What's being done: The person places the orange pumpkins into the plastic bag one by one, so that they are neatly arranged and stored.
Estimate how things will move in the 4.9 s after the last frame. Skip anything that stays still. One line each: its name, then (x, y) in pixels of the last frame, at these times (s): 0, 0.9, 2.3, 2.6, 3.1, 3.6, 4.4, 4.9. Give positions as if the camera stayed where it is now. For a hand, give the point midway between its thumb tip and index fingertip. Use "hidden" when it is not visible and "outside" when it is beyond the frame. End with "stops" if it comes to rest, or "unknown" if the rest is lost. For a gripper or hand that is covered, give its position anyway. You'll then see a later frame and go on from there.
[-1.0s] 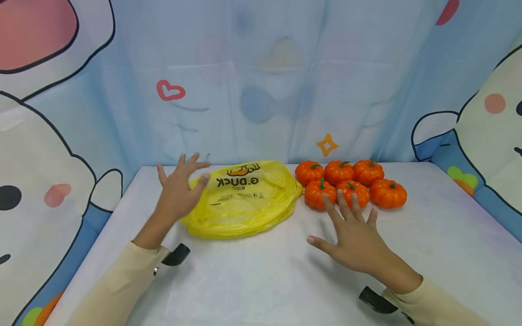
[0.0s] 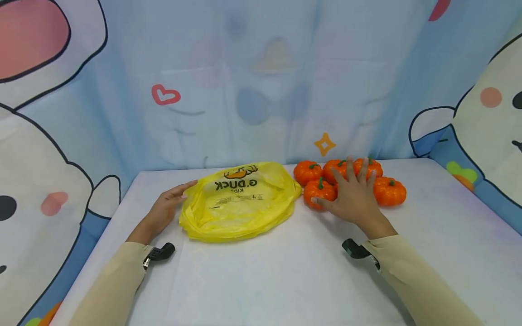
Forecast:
small orange pumpkin: (319, 194) (318, 194) (297, 190) (288, 197) (246, 188) (223, 187) (216, 190) (217, 191)
right hand: (337, 184) (334, 191) (312, 190) (303, 196) (262, 187) (240, 184) (236, 185) (240, 180)

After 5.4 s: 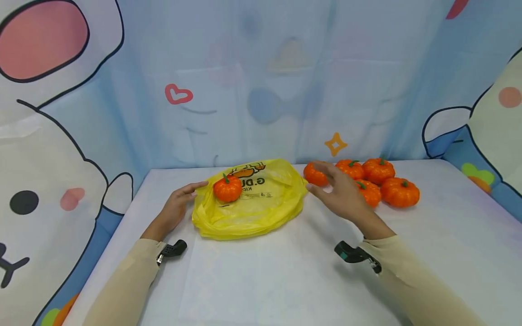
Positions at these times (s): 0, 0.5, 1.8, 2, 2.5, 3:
small orange pumpkin: (368, 193) (368, 193) (355, 189) (358, 183) (354, 175) (322, 172)
right hand: (321, 174) (373, 180) (368, 184) (370, 180) (363, 174) (339, 171)

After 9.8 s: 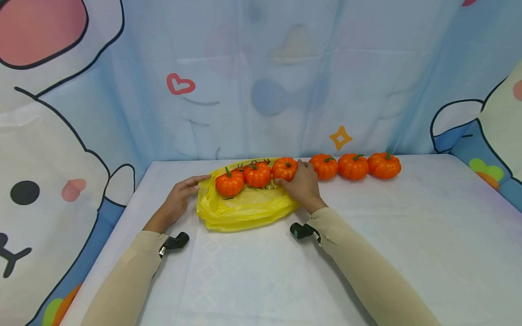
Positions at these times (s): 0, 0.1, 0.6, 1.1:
right hand: (303, 170) (302, 170) (302, 169) (323, 155)

